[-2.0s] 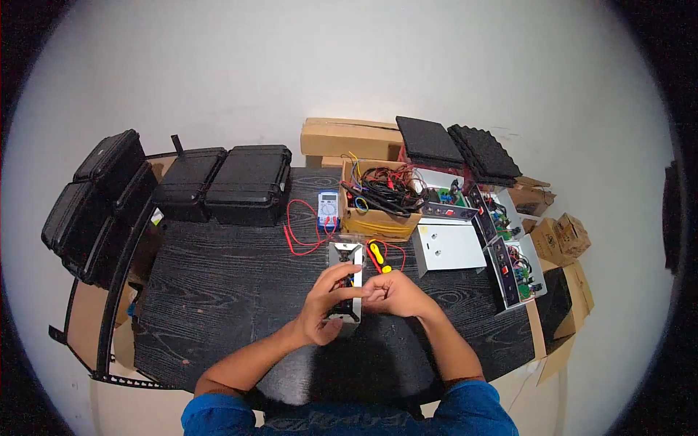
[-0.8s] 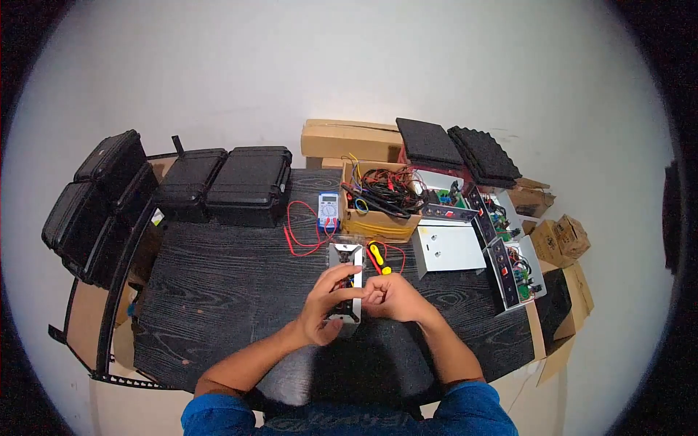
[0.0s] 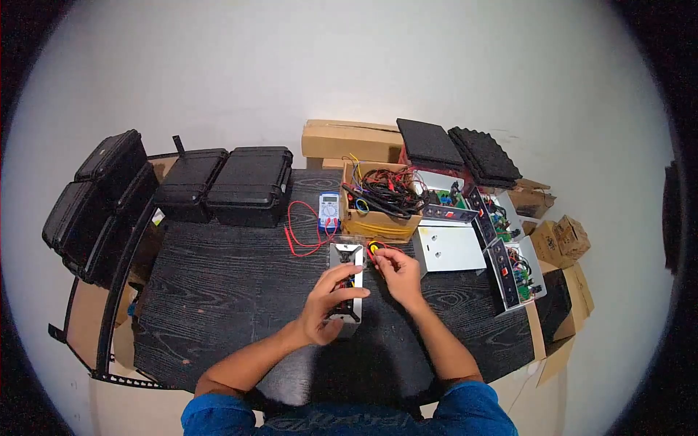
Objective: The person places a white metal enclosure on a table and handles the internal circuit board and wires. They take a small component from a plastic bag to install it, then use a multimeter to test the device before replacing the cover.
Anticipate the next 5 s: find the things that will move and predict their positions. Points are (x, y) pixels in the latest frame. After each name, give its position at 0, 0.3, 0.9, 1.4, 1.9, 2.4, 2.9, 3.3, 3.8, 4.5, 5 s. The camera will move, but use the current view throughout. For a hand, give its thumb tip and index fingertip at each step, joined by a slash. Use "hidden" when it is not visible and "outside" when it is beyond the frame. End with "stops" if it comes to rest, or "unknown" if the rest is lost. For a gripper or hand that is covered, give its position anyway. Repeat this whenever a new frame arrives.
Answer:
white metal enclosure with circuit board: (347, 284) (346, 284) (347, 284) (355, 284) (372, 288) (351, 303) (342, 308) stops
left hand: (345, 321)/(365, 290) (344, 321)/(365, 291) (344, 324)/(365, 290) (362, 333)/(377, 290) (358, 336)/(352, 257) (349, 335)/(358, 261) (341, 341)/(360, 275) (340, 343)/(358, 280) (342, 342)/(357, 283) (334, 266)/(337, 269) (333, 268)/(332, 277)
right hand: (378, 258)/(376, 253) (373, 264)/(374, 249) (361, 285)/(359, 263) (383, 259)/(376, 248) (403, 249)/(389, 248) (392, 252)/(388, 256) (377, 277)/(376, 270) (375, 274)/(377, 266) (352, 251)/(353, 249) (338, 268)/(338, 263) (364, 247)/(366, 247)

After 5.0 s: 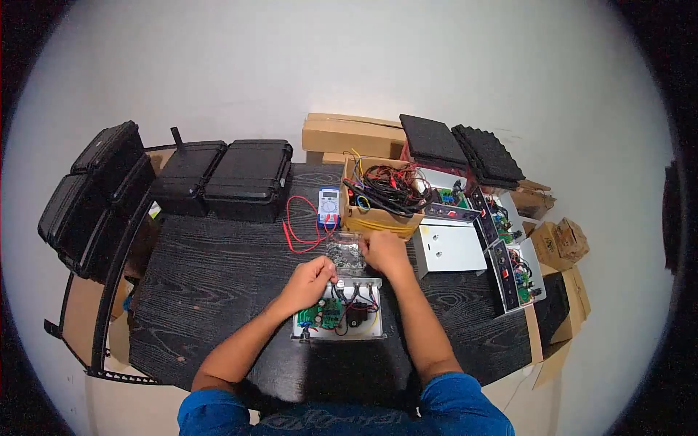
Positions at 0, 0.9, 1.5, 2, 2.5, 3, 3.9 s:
right hand: (364, 245)/(367, 245) (364, 242)/(366, 244) (356, 243)/(359, 244) (355, 243)/(361, 243) (356, 246)/(357, 246) (353, 251)/(355, 249) (341, 264)/(338, 261)

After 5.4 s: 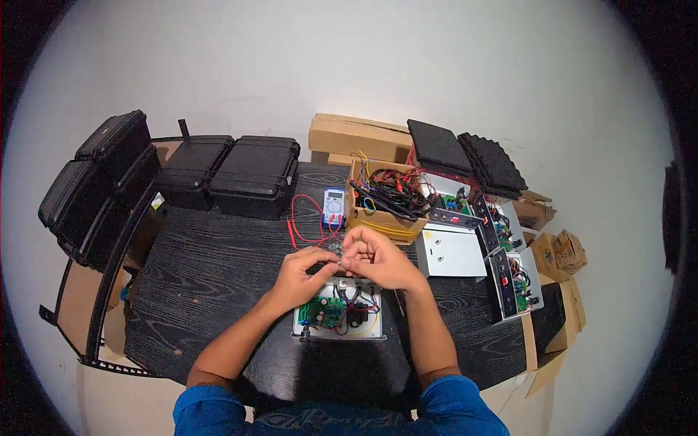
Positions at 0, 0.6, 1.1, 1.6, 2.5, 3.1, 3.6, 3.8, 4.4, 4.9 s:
white metal enclosure with circuit board: (339, 310) (339, 310) (340, 309) (339, 310) (324, 340) (337, 323) (333, 308) stops
left hand: (336, 268)/(335, 259) (336, 268)/(334, 258) (336, 292)/(335, 280) (331, 299)/(333, 285) (287, 365)/(293, 357) (340, 365)/(333, 350) (344, 333)/(335, 322) (290, 268)/(301, 268) (303, 284)/(310, 277) (309, 289)/(313, 283)
right hand: (344, 263)/(344, 249) (345, 263)/(342, 257) (369, 260)/(361, 257) (381, 346)/(373, 349) (339, 291)/(334, 294) (362, 283)/(356, 276) (365, 285)/(362, 281) (367, 279)/(364, 274) (366, 272)/(365, 268) (364, 260)/(362, 252)

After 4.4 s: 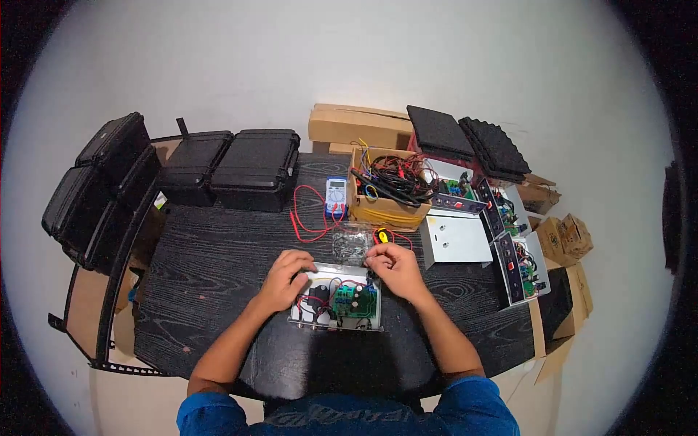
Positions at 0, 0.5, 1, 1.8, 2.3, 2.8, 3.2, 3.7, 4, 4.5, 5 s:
left hand: (307, 275)/(314, 268) (314, 280)/(317, 274) (315, 280)/(318, 275) (312, 305)/(315, 274) (313, 328)/(317, 285) (322, 326)/(328, 285) (326, 328)/(329, 284) (317, 219)/(319, 209) (325, 204)/(336, 194) (322, 200)/(333, 188) (317, 223)/(317, 212)
right hand: (370, 261)/(369, 256) (368, 248)/(365, 241) (364, 249)/(361, 241) (359, 265)/(360, 258) (366, 300)/(367, 276) (367, 295)/(368, 279) (372, 291)/(373, 274) (404, 268)/(403, 263) stops

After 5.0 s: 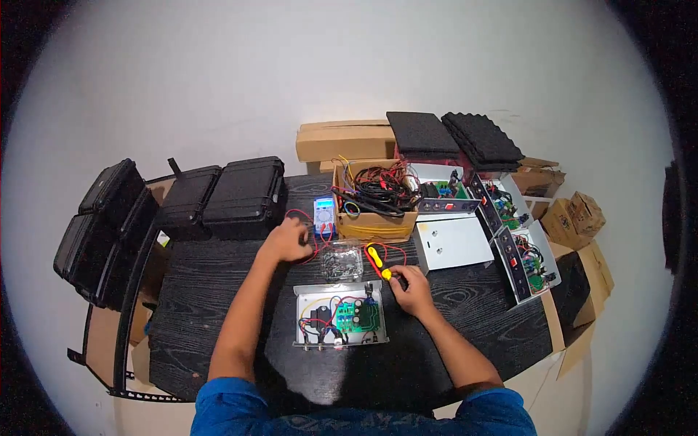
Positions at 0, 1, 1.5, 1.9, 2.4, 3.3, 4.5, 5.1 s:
red multimeter probe: hidden (276, 249) (279, 257) (271, 254) (281, 288) (327, 292) (323, 295) (319, 298)
red multimeter probe: (373, 264) (373, 264) (369, 253) (411, 267) (396, 286) (387, 291) stops
left hand: (306, 246)/(305, 235) (283, 269)/(289, 260) (282, 263)/(283, 256) (277, 256)/(276, 248) (285, 287)/(279, 283) (341, 300)/(337, 295) (341, 303)/(339, 300) (343, 307)/(345, 301)
right hand: (392, 280)/(394, 270) (388, 282)/(383, 274) (374, 256)/(382, 256) (400, 261)/(404, 259) (388, 285)/(386, 283) (377, 293)/(381, 296) stops

